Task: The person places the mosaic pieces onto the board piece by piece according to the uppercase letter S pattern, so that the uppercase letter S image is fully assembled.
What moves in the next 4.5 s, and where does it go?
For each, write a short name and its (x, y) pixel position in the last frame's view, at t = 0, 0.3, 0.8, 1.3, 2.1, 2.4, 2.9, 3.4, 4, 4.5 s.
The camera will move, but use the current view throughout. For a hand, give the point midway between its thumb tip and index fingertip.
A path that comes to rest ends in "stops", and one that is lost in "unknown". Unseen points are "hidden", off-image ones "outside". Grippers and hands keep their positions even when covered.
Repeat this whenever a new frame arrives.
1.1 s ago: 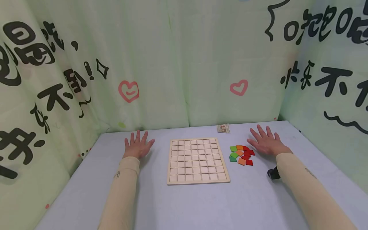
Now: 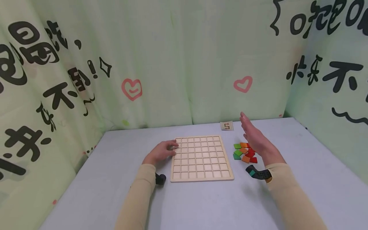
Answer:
right hand: (244, 115) (241, 119) (239, 133) (249, 142) (246, 144) (246, 144) (249, 144) (249, 145) (248, 144) (246, 144)

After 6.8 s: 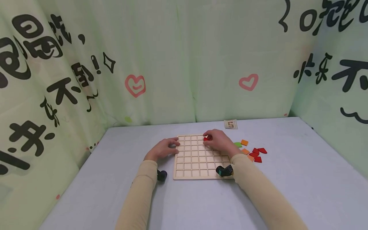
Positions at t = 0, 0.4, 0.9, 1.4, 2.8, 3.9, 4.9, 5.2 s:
red cut-corner mosaic tile: (206, 139) (200, 138) (196, 139) (194, 142) stops
right hand: (208, 139) (202, 139) (198, 140) (199, 140) (199, 142) (236, 139) (245, 141) (245, 141)

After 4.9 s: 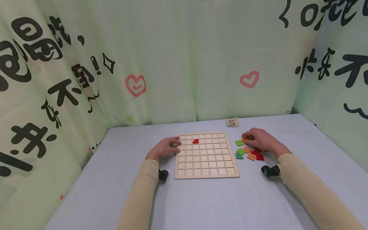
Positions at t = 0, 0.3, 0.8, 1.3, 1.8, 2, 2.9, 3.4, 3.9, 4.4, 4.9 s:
orange square mosaic tile: (245, 139) (245, 139) (244, 135) (234, 131) (220, 134) (216, 135) (206, 137) (204, 138) (202, 140) stops
right hand: (247, 139) (247, 140) (245, 136) (235, 133) (221, 134) (218, 136) (209, 138) (207, 139) stops

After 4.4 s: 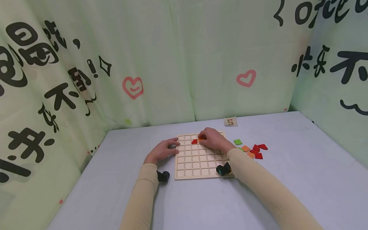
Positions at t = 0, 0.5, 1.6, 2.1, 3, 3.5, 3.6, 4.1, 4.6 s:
red cut-corner mosaic tile: (255, 148) (255, 148) (255, 148) (255, 147) (255, 147) (254, 145) (254, 144) (253, 144) (248, 138)
right hand: (204, 139) (204, 140) (219, 140) (240, 143) (255, 145) (254, 145) (253, 145) (253, 145) (247, 139)

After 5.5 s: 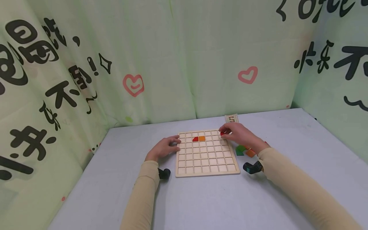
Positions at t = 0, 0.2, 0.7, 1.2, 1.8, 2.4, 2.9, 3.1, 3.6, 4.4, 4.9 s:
red cut-corner mosaic tile: (223, 134) (218, 134) (210, 135) (208, 137) stops
right hand: (224, 134) (219, 134) (212, 136) (210, 136) (210, 137) (211, 135) (223, 135) (229, 136) (244, 139) (240, 139) (238, 136)

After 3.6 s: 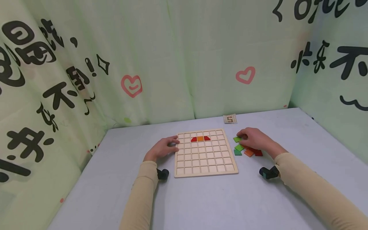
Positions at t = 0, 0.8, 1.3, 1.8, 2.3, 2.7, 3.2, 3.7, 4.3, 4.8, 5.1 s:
light green square mosaic tile: (237, 139) (236, 139) (234, 136) (217, 136) (205, 142) (197, 143) stops
right hand: (242, 139) (238, 139) (236, 135) (220, 136) (207, 141) (200, 144) (198, 143) (198, 144) (198, 144) (199, 143) (206, 141)

